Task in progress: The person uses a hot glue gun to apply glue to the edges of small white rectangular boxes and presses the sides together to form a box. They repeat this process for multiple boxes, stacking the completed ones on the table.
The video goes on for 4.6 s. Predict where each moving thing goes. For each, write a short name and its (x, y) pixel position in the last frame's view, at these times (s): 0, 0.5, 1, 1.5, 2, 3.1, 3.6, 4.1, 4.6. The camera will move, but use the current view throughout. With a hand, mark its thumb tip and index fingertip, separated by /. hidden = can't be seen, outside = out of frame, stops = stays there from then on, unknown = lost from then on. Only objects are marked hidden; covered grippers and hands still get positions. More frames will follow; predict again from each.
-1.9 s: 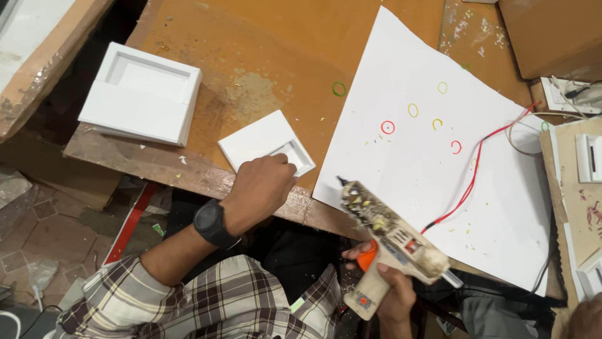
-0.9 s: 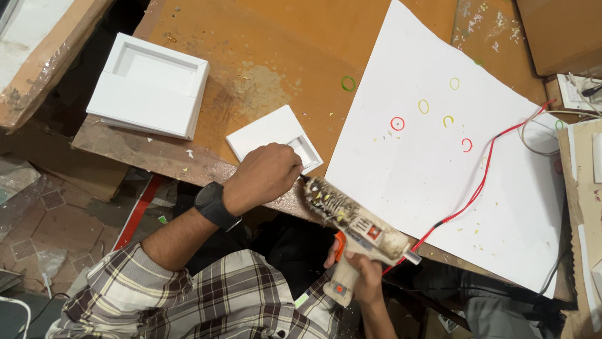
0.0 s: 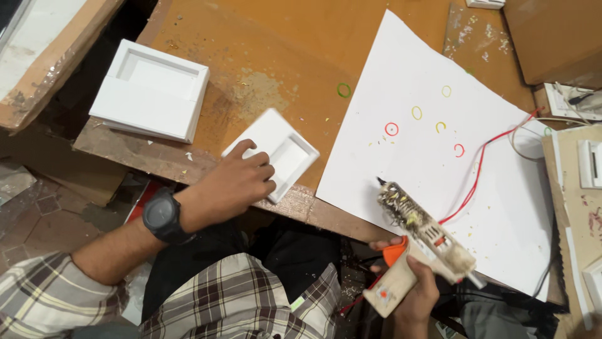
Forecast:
beige hot glue gun: (425, 235) (379, 243) (361, 240) (339, 248) (442, 210) (426, 179) stops
small white rectangular box: (272, 154) (271, 153) (271, 157) (270, 158) (275, 163) (296, 199) (293, 221) (289, 230) (291, 221)
left hand: (255, 190)/(262, 190) (297, 184)/(291, 187) (298, 182)/(289, 186) (296, 181)/(288, 188) (289, 141)/(292, 122) (263, 193)/(256, 176) (266, 204)/(262, 187) (263, 202)/(268, 191) (257, 204)/(265, 195)
right hand: (407, 260)/(392, 238) (366, 277)/(353, 254) (347, 272)/(335, 253) (330, 279)/(319, 262) (420, 234)/(429, 215) (320, 201)/(326, 190) (331, 220)/(335, 205) (336, 213)/(331, 201) (329, 233)/(324, 216)

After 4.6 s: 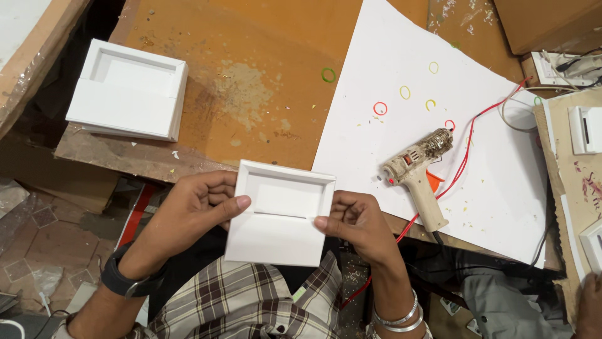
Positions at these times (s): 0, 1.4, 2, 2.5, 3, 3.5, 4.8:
small white rectangular box: (279, 214) (270, 219) (250, 186) (249, 145) (250, 142) (247, 141) (251, 145)
left hand: (243, 200)/(252, 190) (244, 186)/(250, 193) (275, 146)/(268, 149) (286, 161)/(279, 137) (276, 184)/(278, 163) (276, 182)/(274, 160) (264, 198)/(268, 187)
right hand: (319, 223)/(314, 206) (317, 227)/(312, 216) (356, 202)/(354, 226) (326, 213)/(323, 211) (289, 134)/(298, 150) (278, 159)/(284, 180) (292, 149)/(293, 164)

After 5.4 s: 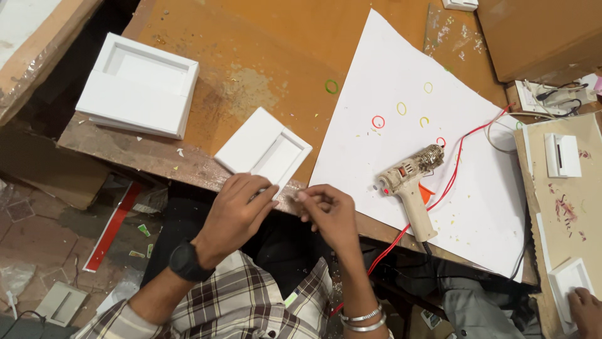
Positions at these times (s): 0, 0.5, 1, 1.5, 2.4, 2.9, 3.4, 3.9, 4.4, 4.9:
beige hot glue gun: (408, 174) (408, 174) (408, 174) (408, 174) (408, 174) (408, 174) (415, 174) (419, 176) (357, 195) (359, 196)
small white rectangular box: (263, 151) (278, 178) (304, 175) (303, 172) (296, 173) (300, 176) (273, 172) (275, 157) (272, 162) (272, 162)
left hand: (273, 203)/(276, 187) (274, 229)/(278, 216) (264, 195)/(266, 181) (270, 208)/(272, 192) (274, 222)/(254, 171) (267, 212)/(257, 167) (274, 119)/(272, 127) (299, 192)/(290, 148) (278, 160)/(272, 162) (279, 160)/(268, 166)
right hand: (301, 196)/(302, 194) (329, 173)/(318, 164) (366, 174)/(336, 169) (368, 180)/(340, 171) (336, 206)/(343, 176) (343, 208)/(337, 191) (389, 207)/(422, 188) (400, 194)/(424, 186) (356, 225)/(340, 209) (357, 224)/(343, 215)

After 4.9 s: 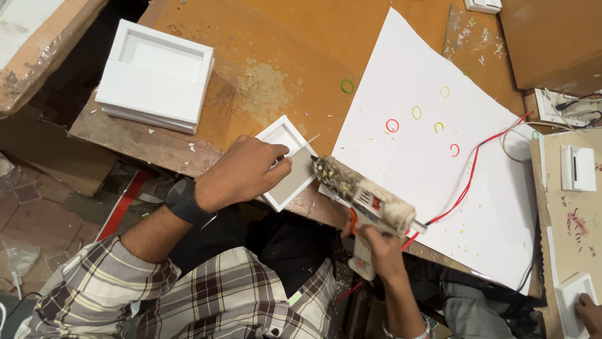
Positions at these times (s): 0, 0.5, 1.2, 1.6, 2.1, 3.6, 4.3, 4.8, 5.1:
beige hot glue gun: (367, 200) (344, 243) (363, 199) (412, 194) (401, 177) stops
small white rectangular box: (281, 162) (284, 162) (280, 162) (278, 156) (273, 156) (296, 250) (294, 194) (164, 68) (157, 63)
left hand: (288, 161)/(276, 166) (288, 160)/(275, 168) (289, 163)/(274, 170) (295, 195)/(283, 167) (286, 218)/(280, 177) (232, 235)/(242, 221) (239, 225)/(245, 201) (100, 77)/(113, 72) (93, 79)/(105, 77)
right hand: (363, 229)/(349, 218) (346, 271)/(334, 268) (364, 229)/(351, 226) (400, 218)/(396, 203) (334, 207)/(351, 173) (322, 246)/(327, 234) (322, 238)/(324, 218) (330, 234)/(326, 228) (327, 234)/(322, 227)

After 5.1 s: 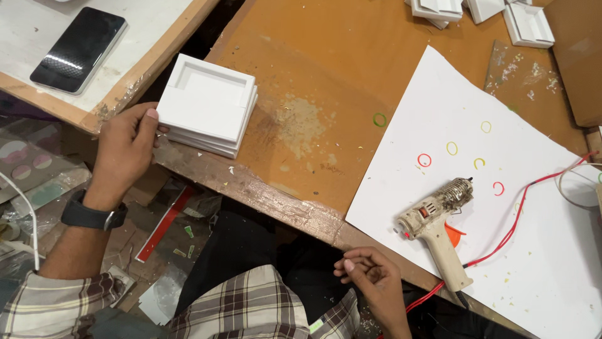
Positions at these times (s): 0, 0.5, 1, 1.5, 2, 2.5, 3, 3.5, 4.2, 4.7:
small white rectangular box: (436, 7) (436, 7) (436, 7) (436, 7) outside (352, 178) (322, 256) (322, 279) (365, 186) (316, 166)
left hand: (155, 111)/(165, 109) (160, 115)/(155, 106) (250, 167)/(243, 149) (313, 200)/(308, 181) (313, 199)/(306, 174) (314, 191)/(303, 148) (308, 238)/(311, 217) (326, 252)/(320, 235) (323, 230)/(327, 198) (304, 199)/(315, 193)
right hand: (348, 263)/(344, 256) (341, 262)/(339, 255) (363, 212)/(364, 205) (417, 20)/(440, 2) (438, 5)/(447, 7) (377, 204)/(387, 185) (364, 248)/(372, 228) (358, 254)/(363, 243) (389, 231)/(388, 219) (416, 243)/(462, 225)

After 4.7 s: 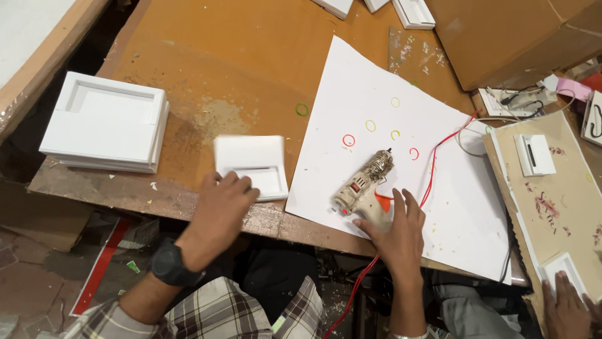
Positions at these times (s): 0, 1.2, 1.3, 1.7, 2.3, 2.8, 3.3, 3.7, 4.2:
beige hot glue gun: (363, 186) (325, 229) (325, 230) (313, 237) (376, 234) (340, 236) (329, 228) (309, 247) (328, 255)
small white rectangular box: (250, 167) (246, 162) (246, 163) (246, 161) (251, 165) (231, 170) stops
left hand: (242, 203)/(253, 194) (248, 199)/(246, 200) (248, 199)/(246, 200) (248, 199)/(247, 200) (246, 202)/(242, 193) (263, 197)/(255, 198) (259, 193)/(254, 197) (258, 193)/(252, 199) (250, 198)/(248, 194)
right hand: (356, 221)/(391, 195) (319, 263)/(304, 249) (319, 263)/(303, 250) (313, 270)/(298, 261) (363, 260)/(350, 237) (332, 272)/(319, 252) (323, 262)/(308, 249) (309, 283)/(295, 273) (328, 286)/(315, 257)

